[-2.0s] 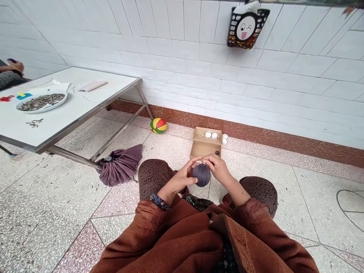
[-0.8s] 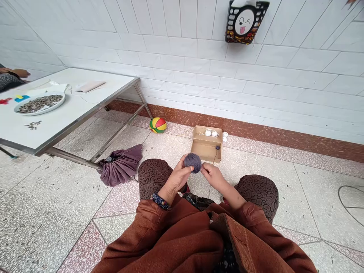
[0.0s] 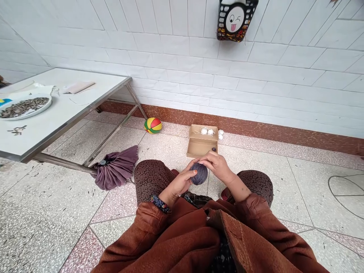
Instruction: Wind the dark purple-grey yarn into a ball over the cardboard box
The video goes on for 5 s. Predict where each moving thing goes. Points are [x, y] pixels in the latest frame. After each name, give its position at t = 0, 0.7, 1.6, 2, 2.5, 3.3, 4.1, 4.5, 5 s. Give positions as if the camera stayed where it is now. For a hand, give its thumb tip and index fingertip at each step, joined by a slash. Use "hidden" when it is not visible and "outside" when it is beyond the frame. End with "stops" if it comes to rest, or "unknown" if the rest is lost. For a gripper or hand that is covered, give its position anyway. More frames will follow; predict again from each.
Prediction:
large dark purple-grey yarn ball: [198, 174] [190, 158] [191, 161] [189, 162] [194, 162] [201, 169] [199, 144] [205, 150] [194, 147]
left hand: [197, 171]/[201, 159] [188, 160]/[190, 151] [192, 164]/[189, 152] [193, 165]/[187, 153] [195, 169]/[192, 151] [201, 176]/[201, 154] [203, 150]/[197, 135] [205, 154]/[202, 136] [198, 152]/[189, 136]
right hand: [200, 161]/[199, 163] [200, 166]/[198, 169] [198, 168]/[197, 171] [194, 175]/[193, 177] [199, 161]/[198, 165] [204, 155]/[202, 158] [205, 154]/[202, 156] [209, 143]/[208, 147] [199, 159]/[198, 161]

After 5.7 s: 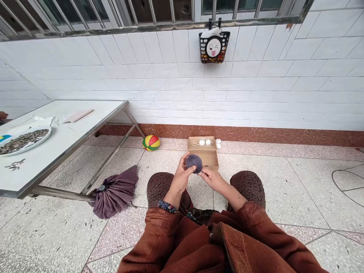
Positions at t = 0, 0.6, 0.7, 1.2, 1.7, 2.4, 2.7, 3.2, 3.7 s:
large dark purple-grey yarn ball: [193, 164] [207, 177] [208, 178] [194, 167] [207, 177] [199, 173] [205, 178] [198, 171] [202, 177]
left hand: [196, 166]/[190, 153] [207, 182]/[207, 162] [205, 181]/[208, 162] [197, 170]/[190, 156] [204, 183]/[206, 162] [202, 180]/[197, 160] [204, 184]/[204, 164] [200, 175]/[198, 164] [204, 181]/[202, 165]
right hand: [200, 172]/[200, 176] [209, 165]/[208, 167] [211, 163]/[210, 167] [202, 182]/[200, 184] [211, 166]/[209, 169] [205, 175]/[203, 177] [208, 170]/[206, 173] [201, 184]/[201, 186] [207, 176]/[206, 179]

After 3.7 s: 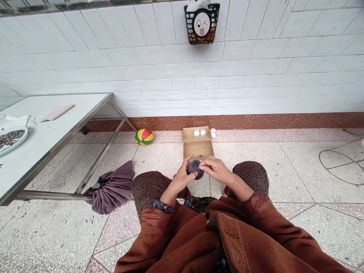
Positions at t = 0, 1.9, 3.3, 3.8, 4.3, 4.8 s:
large dark purple-grey yarn ball: [196, 169] [189, 165] [202, 177] [187, 164] [194, 169] [190, 164]
left hand: [198, 173]/[194, 156] [191, 167]/[188, 157] [199, 179]/[202, 161] [187, 164]/[184, 155] [197, 172]/[192, 156] [189, 166]/[187, 155]
right hand: [200, 168]/[199, 170] [197, 173]/[197, 176] [202, 161]/[200, 163] [196, 175]/[194, 178] [198, 165]/[196, 166] [197, 172]/[197, 176]

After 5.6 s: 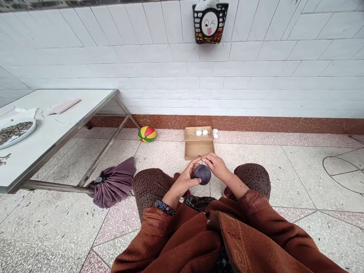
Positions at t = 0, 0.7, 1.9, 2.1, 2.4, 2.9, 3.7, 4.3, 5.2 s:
large dark purple-grey yarn ball: [202, 174] [189, 163] [196, 171] [201, 178] [190, 167] [194, 169] [195, 170] [195, 170] [189, 168]
left hand: [201, 180]/[201, 159] [192, 165]/[184, 153] [198, 177]/[195, 158] [198, 182]/[203, 162] [191, 169]/[192, 158] [196, 170]/[194, 161] [193, 174]/[196, 157] [196, 174]/[197, 164] [191, 171]/[189, 160]
right hand: [203, 160]/[201, 162] [197, 178]/[195, 180] [201, 172]/[199, 173] [205, 163]/[204, 166] [201, 172]/[200, 175] [200, 176]/[199, 178] [203, 170]/[201, 173] [200, 171]/[202, 172] [197, 179]/[197, 181]

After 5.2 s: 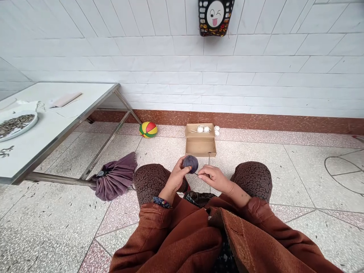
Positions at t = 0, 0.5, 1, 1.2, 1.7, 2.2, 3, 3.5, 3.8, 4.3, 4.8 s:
large dark purple-grey yarn ball: [191, 165] [201, 169] [191, 163] [196, 168] [186, 160] [195, 171] [192, 166] [199, 172] [193, 164] [201, 174] [193, 165]
left hand: [192, 167]/[190, 157] [198, 173]/[201, 158] [194, 167]/[190, 157] [199, 174]/[197, 158] [184, 162]/[186, 152] [197, 176]/[197, 160] [195, 171]/[191, 155] [198, 177]/[201, 159] [194, 168]/[192, 155] [201, 178]/[201, 158] [193, 167]/[193, 157]
right hand: [198, 175]/[198, 177] [206, 163]/[204, 167] [198, 178]/[196, 180] [200, 167]/[199, 169] [197, 174]/[196, 177] [200, 171]/[197, 172] [199, 177]/[198, 179] [204, 168]/[202, 171] [198, 179]/[197, 182] [203, 162]/[200, 164] [198, 176]/[197, 179]

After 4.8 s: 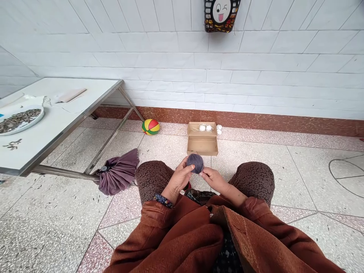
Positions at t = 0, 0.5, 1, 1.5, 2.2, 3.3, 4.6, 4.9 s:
large dark purple-grey yarn ball: [195, 163] [200, 171] [191, 163] [188, 162] [191, 163] hidden [199, 175] [190, 163]
left hand: [195, 166]/[195, 155] [200, 173]/[202, 157] [187, 165]/[195, 152] [192, 166]/[184, 150] [189, 166]/[190, 151] unknown
right hand: [199, 174]/[199, 177] [204, 161]/[204, 164] [199, 169]/[199, 174] [197, 170]/[196, 174] [200, 167]/[200, 171] [196, 176]/[196, 179] [202, 161]/[202, 165] [200, 172]/[199, 176]

